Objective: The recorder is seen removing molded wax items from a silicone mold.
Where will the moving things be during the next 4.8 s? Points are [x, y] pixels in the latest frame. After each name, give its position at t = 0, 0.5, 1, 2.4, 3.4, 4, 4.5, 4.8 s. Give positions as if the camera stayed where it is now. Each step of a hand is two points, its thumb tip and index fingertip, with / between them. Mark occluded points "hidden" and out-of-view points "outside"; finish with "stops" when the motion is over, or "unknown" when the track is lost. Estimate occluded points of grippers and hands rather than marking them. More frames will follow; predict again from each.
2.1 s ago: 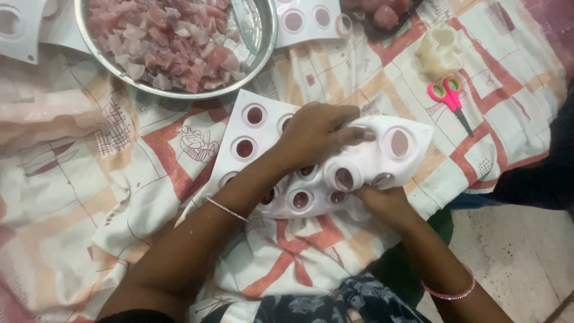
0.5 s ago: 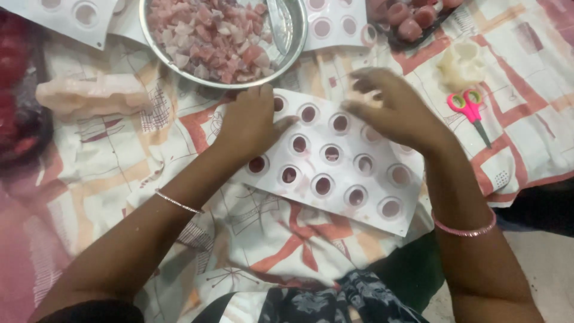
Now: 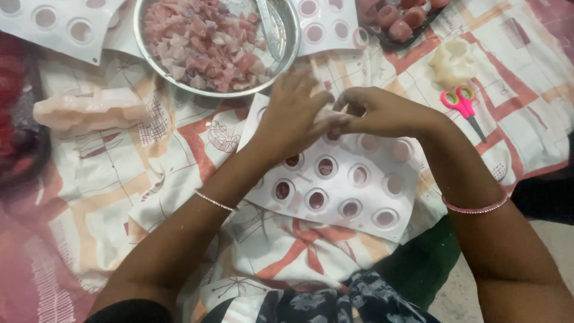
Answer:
white silicone mold: [326, 167] [329, 171] [330, 169] [329, 177] [337, 169] [343, 178] [345, 180] [349, 187]
pink wax bud: [334, 134] [339, 141] [341, 149] [397, 147] [313, 201] [512, 14] hidden hidden
left hand: [338, 116]/[317, 97] [349, 127]/[334, 122] [344, 128]/[339, 124] [340, 118]/[331, 121] [337, 111]/[332, 107] [338, 138]/[335, 123] [328, 130]/[323, 119] [331, 129]/[323, 122]
right hand: [341, 132]/[344, 117] [348, 164]/[339, 145] [346, 156]/[338, 141] [372, 134]/[354, 126] [319, 220]/[313, 190] [356, 143]/[352, 105] [478, 74]/[477, 62] [538, 69]/[545, 68]

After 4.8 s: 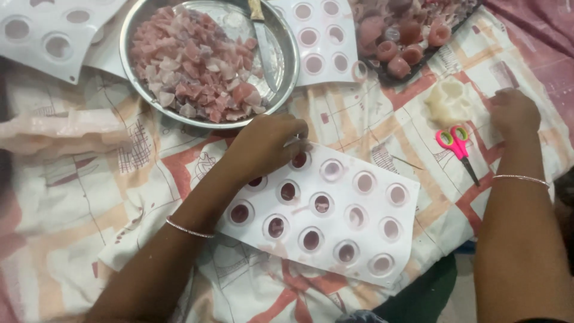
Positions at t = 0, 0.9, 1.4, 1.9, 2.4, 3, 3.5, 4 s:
white silicone mold: [322, 205] [315, 200] [314, 199] [317, 207] [319, 206] [332, 193] stops
pink wax bud: [299, 159] [306, 151] [309, 159] [305, 166] [234, 208] [241, 308] hidden hidden
left hand: [306, 148]/[299, 140] [318, 141]/[298, 134] [317, 133]/[301, 134] [317, 135]/[299, 139] [313, 125]/[295, 132] [311, 120]/[296, 129] [293, 141]/[279, 120] [302, 144]/[318, 114]
right hand: [482, 104]/[487, 103] [306, 181]/[298, 160] [311, 174]/[304, 151] [320, 178]/[310, 160] [311, 182]/[299, 163] outside/[235, 298] [422, 132]/[443, 120] [318, 155]/[324, 134]

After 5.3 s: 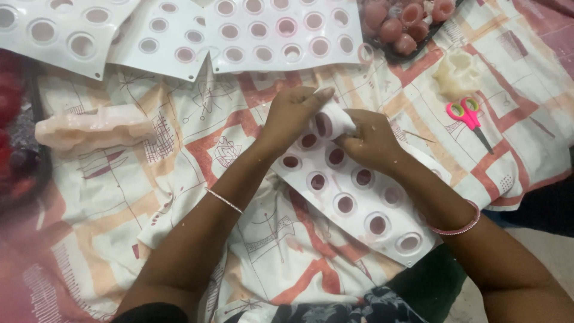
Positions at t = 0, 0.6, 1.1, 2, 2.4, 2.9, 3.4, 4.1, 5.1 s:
white silicone mold: [361, 179] [354, 183] [360, 185] [352, 190] [359, 190] [374, 180] [368, 179] [367, 193] [359, 193]
pink wax bud: [323, 124] [310, 130] [321, 126] [334, 123] hidden hidden hidden hidden hidden
pink wax bud: [309, 140] [309, 140] [309, 140] [309, 140] [309, 140] [309, 140] [337, 115] [347, 122] [339, 130]
left hand: [329, 91]/[329, 112] [327, 89]/[331, 107] [321, 96]/[309, 113] [316, 95]/[299, 123] [316, 104]/[304, 126] [321, 133]/[313, 125] [325, 119]/[333, 106] [340, 127]/[334, 117] [346, 110]/[335, 121]
right hand: [336, 139]/[332, 121] [330, 145]/[321, 125] [327, 136]/[325, 110] [346, 116]/[335, 111] [443, 37]/[452, 21] [340, 115]/[341, 78] [348, 129]/[346, 109] [340, 154]/[335, 132] [348, 150]/[345, 136]

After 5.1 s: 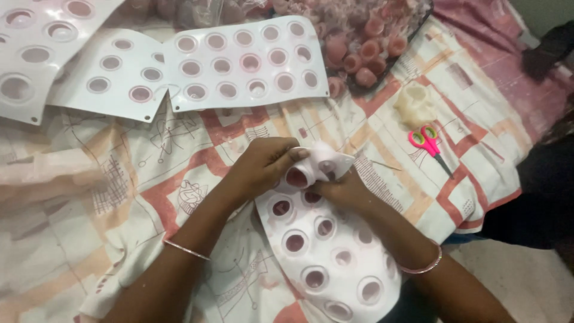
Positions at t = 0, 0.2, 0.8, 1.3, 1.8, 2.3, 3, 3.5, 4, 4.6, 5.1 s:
white silicone mold: [325, 228] [330, 227] [321, 221] [333, 228] [333, 216] [333, 214] [332, 222] [338, 224] [322, 219] [316, 215] [314, 218]
pink wax bud: [297, 177] [293, 174] [293, 171] [309, 192] hidden hidden hidden hidden hidden hidden hidden
pink wax bud: [264, 188] [264, 188] [264, 188] [264, 188] [264, 188] [264, 188] [273, 185] [299, 160] [307, 161] [306, 169] [297, 178]
left hand: [305, 148]/[294, 157] [303, 149]/[303, 156] [291, 141]/[280, 159] [300, 141]/[285, 161] [297, 136]/[283, 158] [301, 142]/[287, 162] [281, 170]/[278, 164] [309, 156]/[305, 135] [304, 139]/[305, 132] [305, 143]/[302, 142] [306, 150]/[303, 151]
right hand: [310, 182]/[307, 166] [311, 187]/[308, 170] [309, 163]/[299, 149] [299, 204]/[293, 168] [455, 74]/[470, 57] [394, 203]/[391, 197] [386, 200]/[397, 179] [316, 163]/[319, 144] [314, 175]/[307, 132] [320, 167]/[312, 145] [313, 187]/[322, 169]

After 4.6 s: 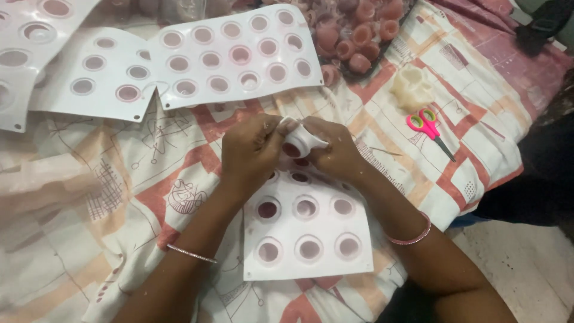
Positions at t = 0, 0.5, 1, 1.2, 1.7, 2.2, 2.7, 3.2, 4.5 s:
white silicone mold: [307, 196] [305, 198] [306, 197] [305, 197] [309, 197] [306, 184] [302, 183] [299, 181] [296, 183]
pink wax bud: [292, 149] [285, 159] [276, 163] [277, 166] [291, 177] [312, 231] [326, 224] [335, 106] [379, 88]
left hand: [290, 124]/[286, 124] [292, 131]/[288, 133] [286, 127]/[283, 148] [287, 128]/[285, 149] [293, 130]/[286, 152] [249, 108]/[254, 113] [248, 110]/[250, 112] [245, 110]/[248, 114] [243, 113]/[244, 115]
right hand: [307, 149]/[298, 129] [302, 169]/[309, 151] [299, 171]/[302, 157] [300, 170]/[304, 157] [297, 157]/[302, 146] [277, 217]/[272, 183] [328, 243]/[312, 223] [351, 89]/[325, 95] [368, 90]/[384, 81]

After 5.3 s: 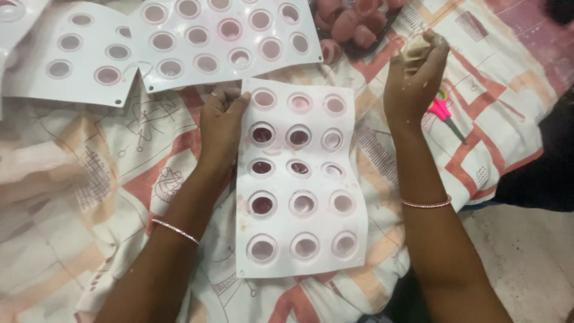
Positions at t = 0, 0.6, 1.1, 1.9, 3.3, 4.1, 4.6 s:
white silicone mold: [301, 172] [305, 170] [301, 173] [307, 164] [321, 112] [291, 128] [292, 134]
left hand: [246, 96]/[247, 98] [266, 101]/[254, 126] [281, 125]/[272, 93] [278, 114]/[282, 110] [289, 106]/[300, 104] [299, 159]/[312, 135] [305, 174]/[304, 171]
right hand: [400, 54]/[422, 39] [392, 60]/[400, 46] [320, 101]/[327, 77] [306, 103]/[334, 68] [347, 129]/[356, 73] [333, 168]/[324, 133] [337, 178]/[336, 173]

